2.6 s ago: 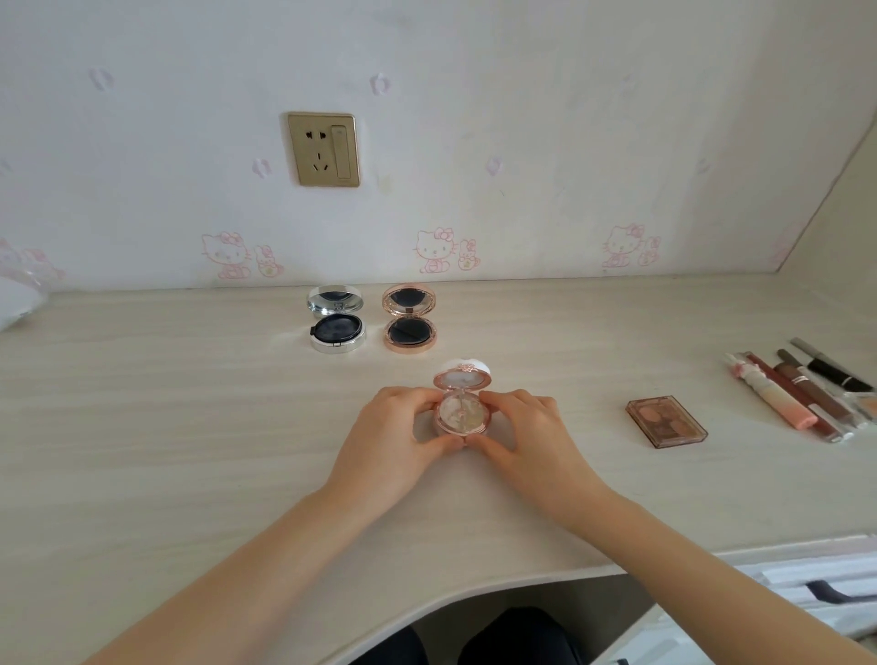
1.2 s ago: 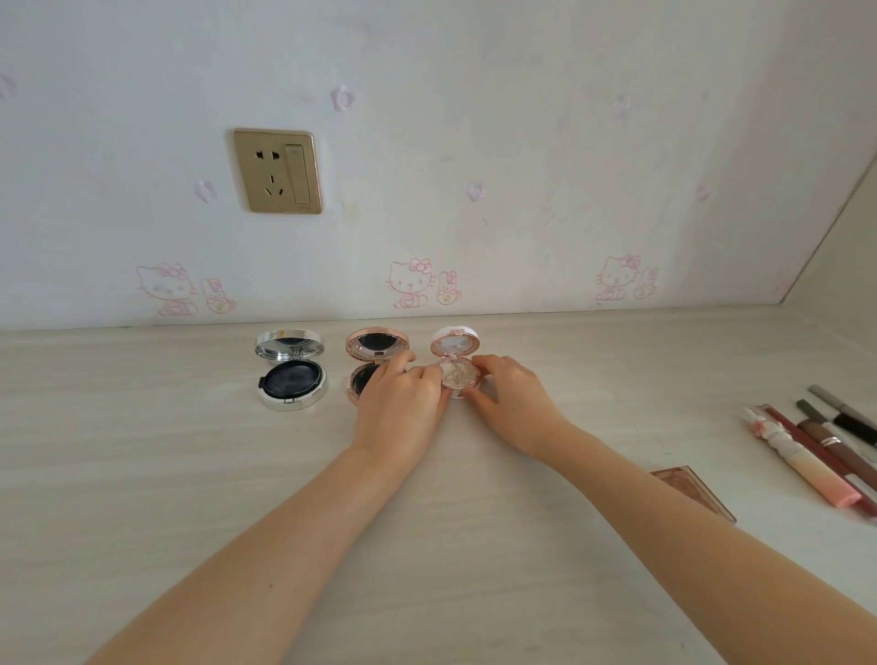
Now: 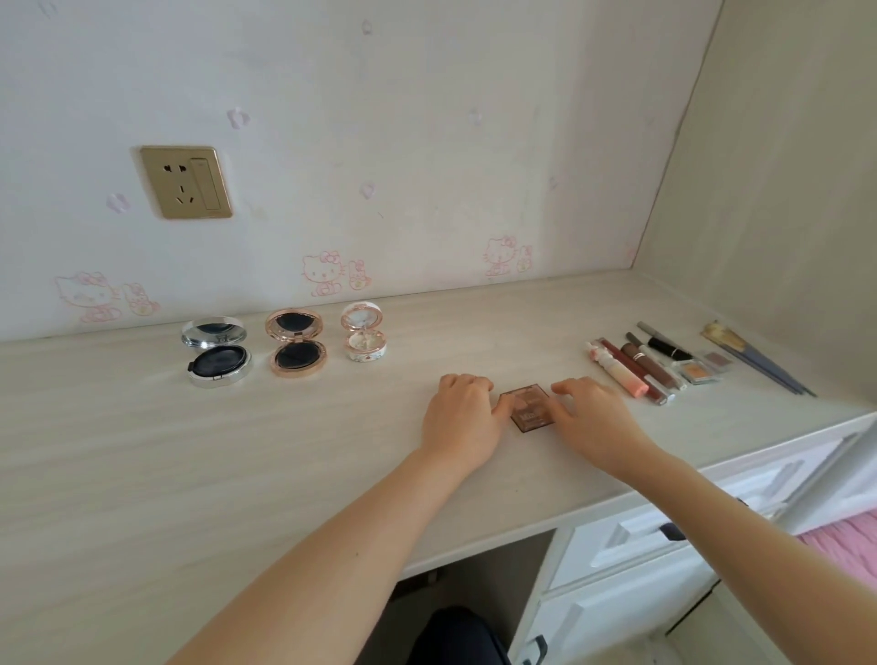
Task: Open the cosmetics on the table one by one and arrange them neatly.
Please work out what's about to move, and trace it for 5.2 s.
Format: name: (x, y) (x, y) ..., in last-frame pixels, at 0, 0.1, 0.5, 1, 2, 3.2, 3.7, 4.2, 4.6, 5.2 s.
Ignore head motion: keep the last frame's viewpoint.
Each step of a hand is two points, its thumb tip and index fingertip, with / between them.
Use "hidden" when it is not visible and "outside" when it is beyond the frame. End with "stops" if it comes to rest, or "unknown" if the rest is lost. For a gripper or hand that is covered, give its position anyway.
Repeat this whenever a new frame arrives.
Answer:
brown four-pan eyeshadow palette: (529, 407) (528, 407) (526, 406) (520, 411) (336, 440) (296, 471) (310, 476) stops
left hand: (512, 390)/(489, 382) (520, 395)/(494, 394) (523, 408)/(500, 385) (504, 416)/(500, 383) (310, 431)/(328, 432) (265, 456)/(298, 458) (289, 501)/(294, 459) (287, 508)/(292, 483) (289, 508)/(293, 482) (290, 512)/(290, 465)
right hand: (550, 396)/(555, 386) (548, 398)/(554, 390) (549, 405)/(548, 398) (542, 401)/(543, 382) (326, 469)/(337, 401) (298, 432)/(285, 437) (307, 437)/(297, 436) (301, 426)/(296, 434) (299, 426)/(294, 433) (338, 426)/(336, 400)

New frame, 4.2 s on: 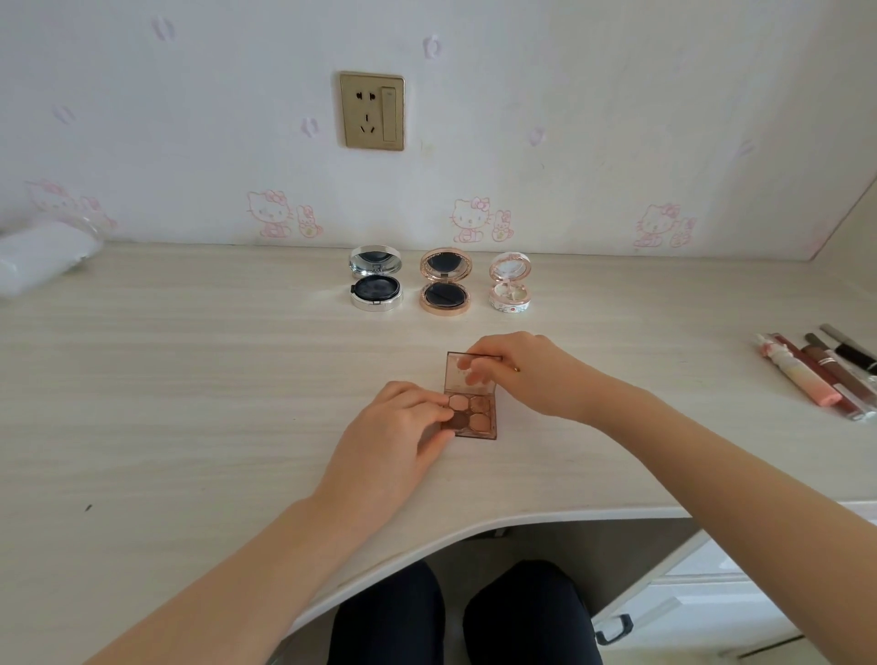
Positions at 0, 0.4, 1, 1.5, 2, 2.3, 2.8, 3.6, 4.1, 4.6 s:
brown four-pan eyeshadow palette: (471, 413) (472, 413) (470, 413) (463, 410) (414, 366) (387, 341) (373, 333) stops
left hand: (450, 431)/(454, 410) (453, 431)/(457, 409) (456, 435)/(458, 393) (446, 424)/(453, 390) (391, 380)/(401, 350) (367, 354)/(374, 326) (355, 344)/(360, 321) (377, 356)/(383, 328) (545, 386)/(555, 359) (722, 383)/(732, 369)
right hand: (470, 359)/(459, 367) (469, 359)/(458, 365) (507, 367)/(500, 342) (478, 425)/(469, 377) (432, 378)/(417, 350) (407, 348)/(399, 332) (391, 341)/(392, 336) (442, 353)/(441, 326) (613, 397)/(610, 356) (810, 411)/(807, 375)

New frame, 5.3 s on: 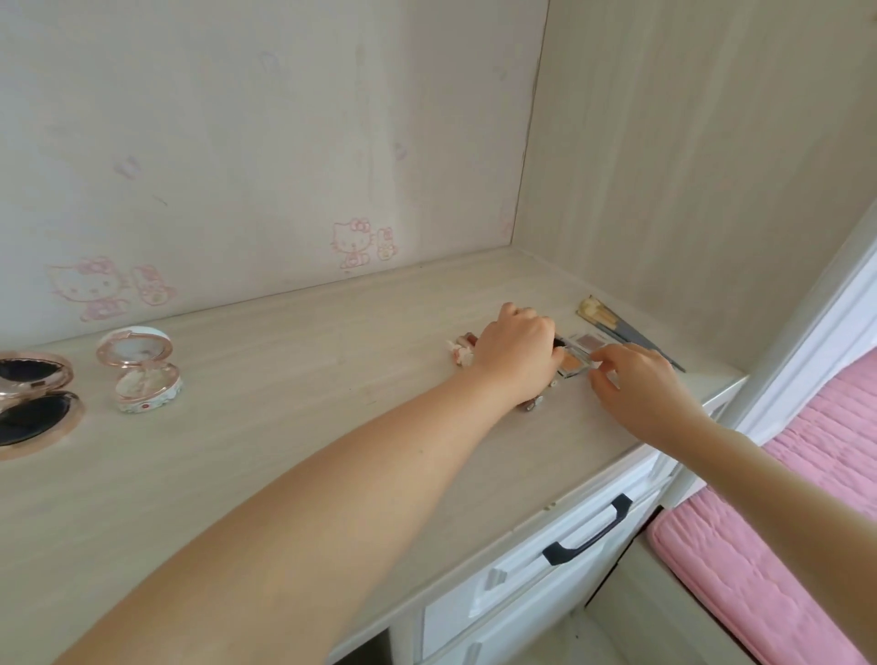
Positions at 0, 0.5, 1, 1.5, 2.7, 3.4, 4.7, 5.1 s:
orange single eyeshadow in clear case: (570, 362) (574, 364) (578, 362) (562, 360) outside outside outside outside
left hand: (560, 340)/(544, 336) (566, 356)/(552, 344) (582, 356)/(563, 338) (558, 359)/(563, 332) outside/(24, 545) outside outside outside
right hand: (595, 368)/(592, 358) (581, 368)/(591, 359) (584, 358)/(583, 355) (579, 361)/(579, 360) (14, 635)/(40, 552) outside (7, 528)/outside outside

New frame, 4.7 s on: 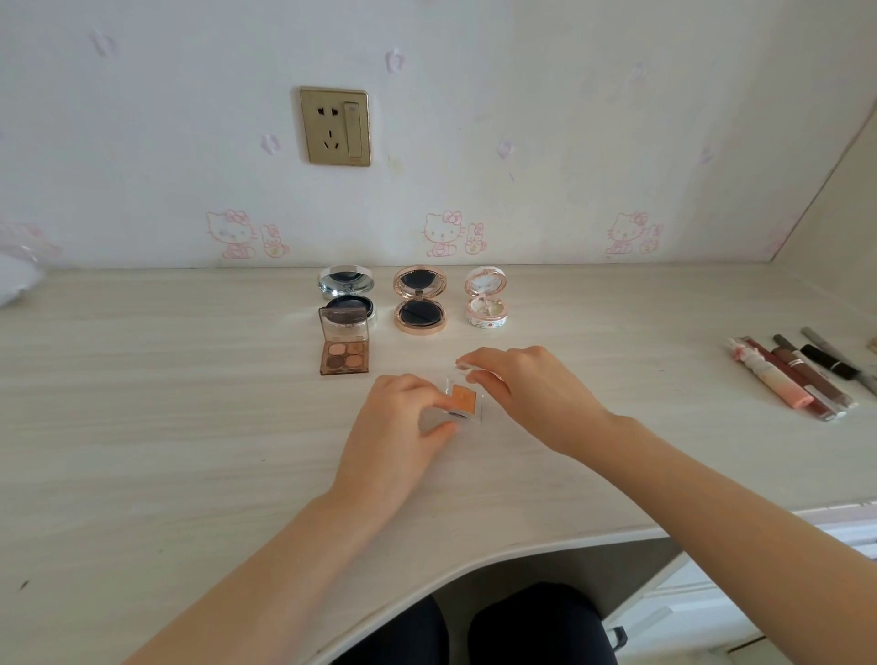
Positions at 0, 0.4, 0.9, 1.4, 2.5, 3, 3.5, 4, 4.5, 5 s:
orange single eyeshadow in clear case: (463, 400) (458, 411) (458, 410) (457, 410) (427, 363) (422, 356) stops
left hand: (455, 424)/(458, 405) (449, 422)/(448, 408) (447, 421)/(448, 409) (444, 421)/(444, 399) (404, 383)/(404, 379) (404, 384)/(400, 374) (457, 385)/(457, 365) (697, 391)/(695, 377) (862, 363)/(857, 364) outside/(846, 366)
right hand: (472, 372)/(457, 360) (454, 380)/(449, 369) (452, 374)/(448, 374) (488, 406)/(480, 374) (450, 367)/(440, 348) (445, 357)/(434, 344) (523, 377)/(514, 350) (778, 421)/(773, 393) outside outside

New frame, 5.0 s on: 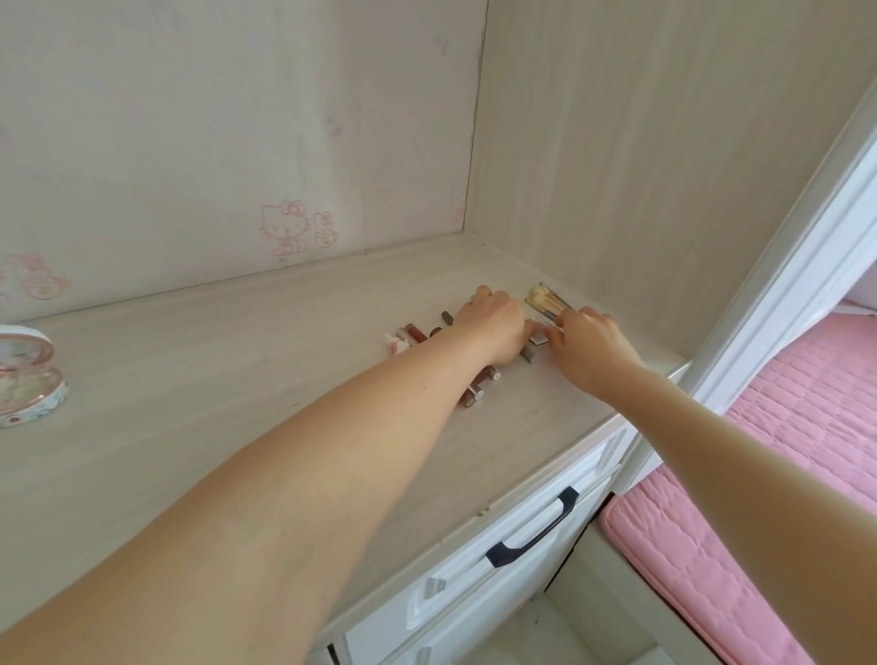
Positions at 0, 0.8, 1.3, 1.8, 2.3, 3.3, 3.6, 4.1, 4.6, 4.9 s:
mauve single eyeshadow in clear case: (540, 333) (552, 326) (441, 367) (157, 506) outside outside outside outside outside outside
left hand: (536, 318)/(507, 327) (539, 315)/(541, 309) (422, 372)/(423, 360) (123, 508)/(141, 492) outside outside outside outside outside outside
right hand: (550, 323)/(565, 337) (573, 322)/(576, 317) (468, 358)/(462, 351) (212, 472)/(202, 464) outside outside outside outside outside outside

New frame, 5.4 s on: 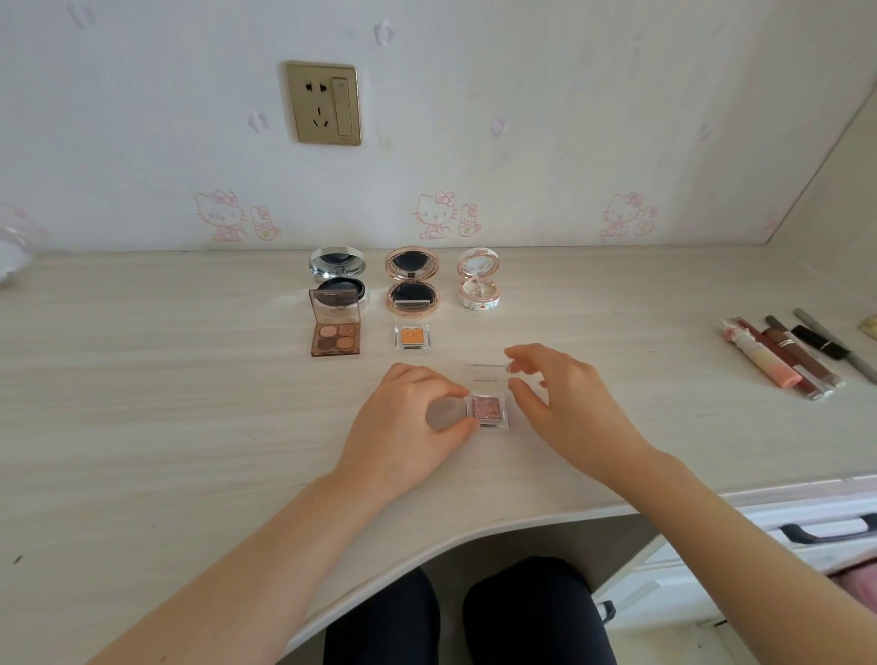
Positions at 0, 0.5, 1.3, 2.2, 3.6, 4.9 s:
mauve single eyeshadow in clear case: (488, 409) (487, 406) (493, 340) (478, 336) stops
brown lip gloss tube: (802, 357) (802, 357) (802, 357) (802, 357) (802, 357) (847, 317)
left hand: (477, 416)/(469, 389) (475, 416)/(476, 399) (473, 364)/(467, 364) (553, 373)/(561, 366) (741, 320)/(725, 309) (815, 291)/(812, 285)
right hand: (512, 379)/(505, 348) (505, 423)/(507, 400) (518, 339)/(510, 331) (618, 359)/(608, 336) (818, 363)/(809, 365) (865, 327)/(856, 321)

